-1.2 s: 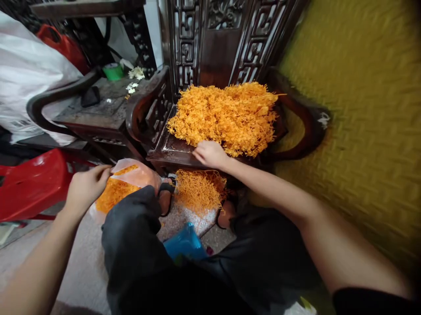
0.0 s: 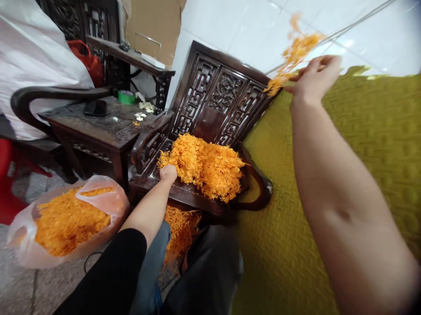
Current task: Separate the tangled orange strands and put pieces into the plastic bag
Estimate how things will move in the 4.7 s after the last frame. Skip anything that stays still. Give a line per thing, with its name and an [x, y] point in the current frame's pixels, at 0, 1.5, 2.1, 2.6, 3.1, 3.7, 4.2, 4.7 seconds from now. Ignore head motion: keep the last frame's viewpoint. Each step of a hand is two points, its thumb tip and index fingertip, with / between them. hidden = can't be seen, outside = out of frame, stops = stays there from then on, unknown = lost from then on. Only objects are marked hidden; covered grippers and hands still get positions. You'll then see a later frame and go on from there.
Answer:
orange branching sprig: [294, 55] [201, 184] [215, 188] [218, 200] [217, 201] [201, 198] [210, 200] [207, 201]
left hand: [178, 174]/[176, 172] [201, 184]/[198, 161] [204, 173]/[203, 171] [199, 177]/[200, 170] unknown
right hand: [244, 111]/[242, 114] [202, 192]/[203, 181] [222, 185]/[221, 194] [221, 191]/[221, 200] [209, 197]/[212, 205] [202, 201]/[199, 198] [205, 202]/[210, 199] [203, 203]/[211, 190]

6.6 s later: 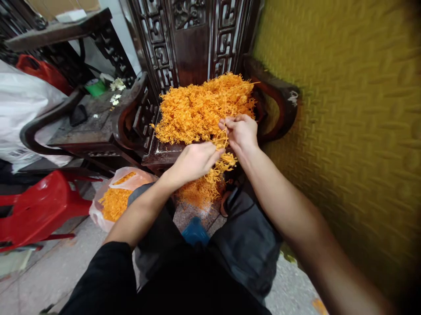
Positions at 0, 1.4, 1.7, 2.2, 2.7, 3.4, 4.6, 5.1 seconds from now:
orange branching sprig: [221, 156] [219, 136] [219, 143] [212, 142] [215, 138] [205, 142] [194, 138] [186, 143]
left hand: [221, 148]/[212, 159] [155, 104]/[158, 123] [189, 127]/[185, 131] [209, 127]/[205, 142] [199, 135]/[194, 146] [189, 144]/[187, 150] [188, 123]/[184, 129] [183, 136]/[186, 134]
right hand: [221, 122]/[235, 120] [232, 114]/[242, 118] [249, 112]/[251, 116] [230, 162]/[222, 161] [225, 124]/[208, 138] [219, 123]/[201, 136] [199, 141]/[198, 129] [186, 163]/[195, 141]

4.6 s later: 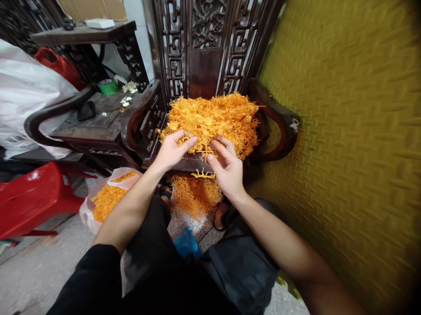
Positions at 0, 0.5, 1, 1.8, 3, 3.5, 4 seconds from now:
orange branching sprig: [203, 151] [193, 154] [205, 161] [209, 168] [205, 161] stops
left hand: [199, 136]/[192, 141] [190, 147]/[194, 145] [185, 140]/[188, 142] unknown
right hand: [207, 155]/[207, 143] [192, 173]/[202, 153] [196, 158]/[191, 168] [210, 169]/[208, 178] [201, 166]/[199, 174] [202, 162]/[200, 169] [202, 155]/[207, 165]

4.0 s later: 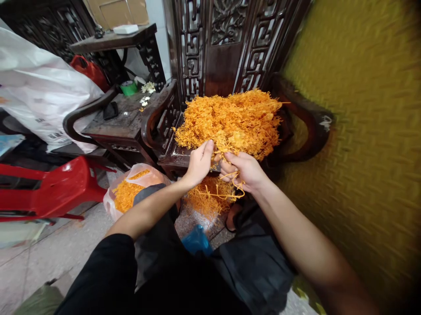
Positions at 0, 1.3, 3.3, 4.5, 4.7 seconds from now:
orange branching sprig: [222, 157] [187, 172] [198, 190] [202, 162] [214, 165]
left hand: [212, 141]/[213, 155] [127, 168]/[130, 174] [124, 176]/[124, 187] [130, 156]/[133, 168] [128, 184]/[126, 194]
right hand: [220, 152]/[224, 163] [184, 180]/[194, 189] [195, 198]/[212, 203] [180, 175]/[202, 172] [195, 176]/[206, 171]

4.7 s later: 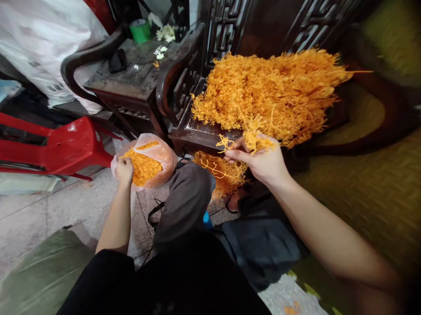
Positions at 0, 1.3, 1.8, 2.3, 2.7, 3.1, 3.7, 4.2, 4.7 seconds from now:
orange branching sprig: [251, 142] [230, 172] [243, 160] [235, 153] [241, 144] [222, 134] [231, 137] [231, 138] [242, 140]
left hand: [136, 153]/[135, 162] [147, 140]/[149, 147] [145, 165]/[141, 166] [241, 167]/[235, 137] [244, 139]/[239, 132] [219, 117]/[215, 122] [177, 92]/[173, 101] [223, 115]/[214, 135] [183, 70]/[181, 95]
right hand: [224, 152]/[235, 149] [211, 182]/[223, 177] [242, 165]/[245, 162] [226, 160]/[225, 154] [232, 150]/[231, 139] [229, 145]/[235, 151] [244, 140]/[249, 148] [241, 140]/[248, 147] [250, 141]/[257, 148]

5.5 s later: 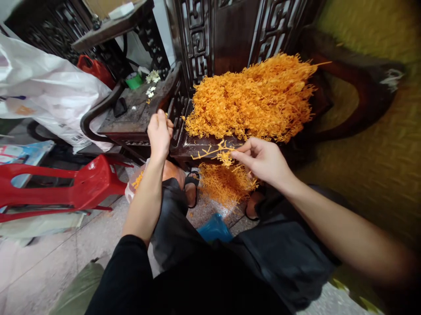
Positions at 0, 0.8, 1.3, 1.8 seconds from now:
left hand: [163, 106]/[171, 121] [227, 149]/[214, 141] [215, 124]/[214, 144] [222, 126]/[219, 139]
right hand: [229, 152]/[239, 156] [229, 129]/[235, 139] [212, 135]/[221, 145] [233, 114]/[232, 134]

